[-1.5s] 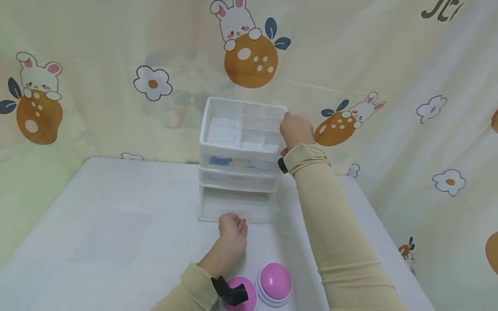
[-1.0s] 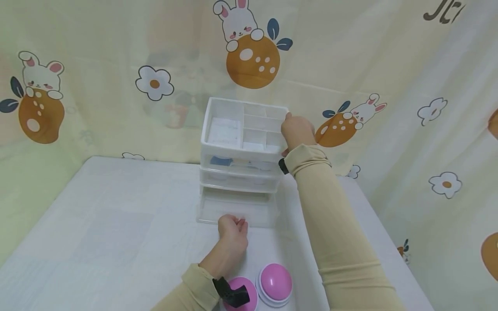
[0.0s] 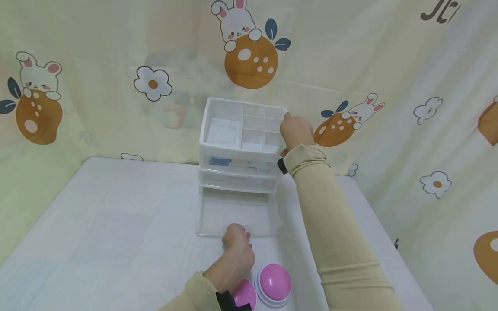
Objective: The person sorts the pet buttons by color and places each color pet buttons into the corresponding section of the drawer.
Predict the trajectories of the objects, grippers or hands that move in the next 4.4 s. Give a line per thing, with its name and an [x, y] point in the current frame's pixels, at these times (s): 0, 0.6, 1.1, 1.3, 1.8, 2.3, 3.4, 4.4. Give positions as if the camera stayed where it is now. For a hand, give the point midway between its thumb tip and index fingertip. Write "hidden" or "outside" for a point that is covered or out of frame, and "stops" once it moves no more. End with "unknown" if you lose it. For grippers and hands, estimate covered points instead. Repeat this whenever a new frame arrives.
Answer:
pink pet button: [274, 284] [274, 284] [274, 284] [274, 284] [275, 287] [275, 287] [269, 269] [268, 268]
left hand: [247, 227] [256, 227] [309, 248] [301, 275] [289, 290] [288, 290] [282, 271] [281, 272]

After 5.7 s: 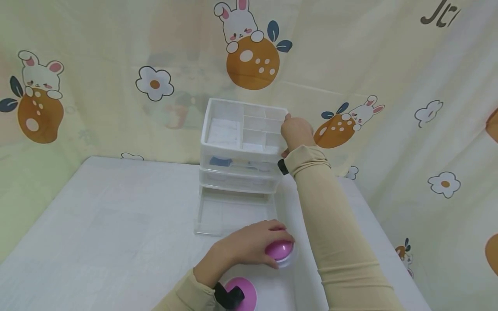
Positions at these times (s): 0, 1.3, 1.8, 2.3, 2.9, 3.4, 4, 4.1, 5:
pink pet button: [279, 250] [254, 202] [249, 204] [243, 206] [235, 207] [230, 208] [222, 206] [221, 206] [217, 207]
left hand: [293, 252] [267, 202] [263, 204] [258, 207] [250, 208] [247, 208] [239, 205] [238, 205] [235, 204]

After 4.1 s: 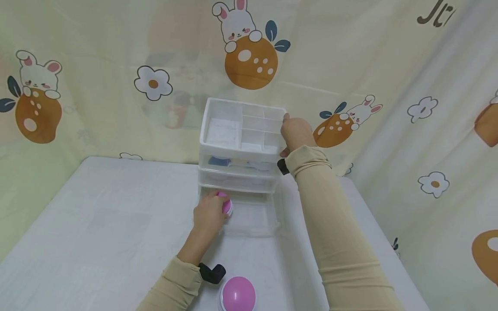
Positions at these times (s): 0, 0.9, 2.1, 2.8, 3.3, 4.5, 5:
left hand: [237, 205] [234, 204] [238, 205] [264, 231] [272, 278] unknown

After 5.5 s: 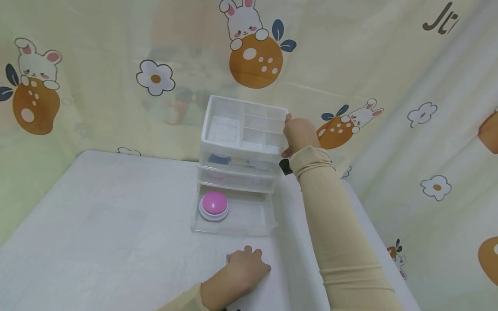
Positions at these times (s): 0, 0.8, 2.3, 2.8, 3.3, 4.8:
pink pet button: hidden [252, 262] [259, 259] [270, 249] [278, 227] [254, 206]
left hand: [267, 272] [272, 259] [274, 260] [287, 253] [294, 231] [269, 208]

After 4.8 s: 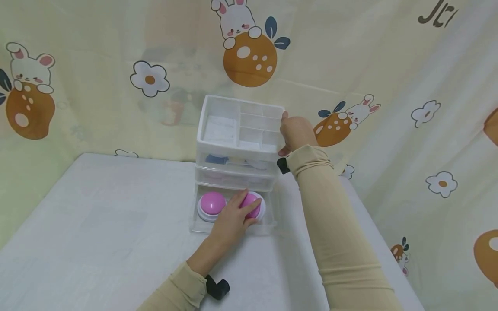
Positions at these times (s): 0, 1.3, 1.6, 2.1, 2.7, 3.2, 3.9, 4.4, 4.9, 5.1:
left hand: [267, 208] [265, 209] [265, 210] [265, 212] [263, 210] [263, 210] [250, 192] [215, 174] [207, 183] [207, 192]

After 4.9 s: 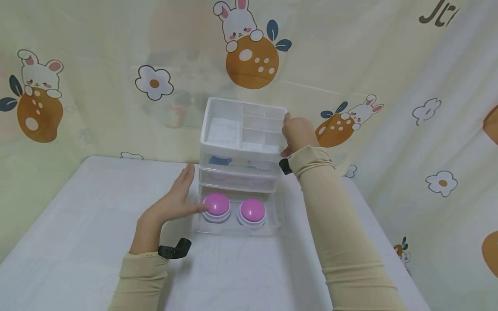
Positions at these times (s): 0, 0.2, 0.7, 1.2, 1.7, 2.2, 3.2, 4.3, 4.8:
left hand: [211, 184] [210, 193] [208, 208] [211, 204] [212, 201] [212, 201] [216, 202] [216, 203] [213, 207]

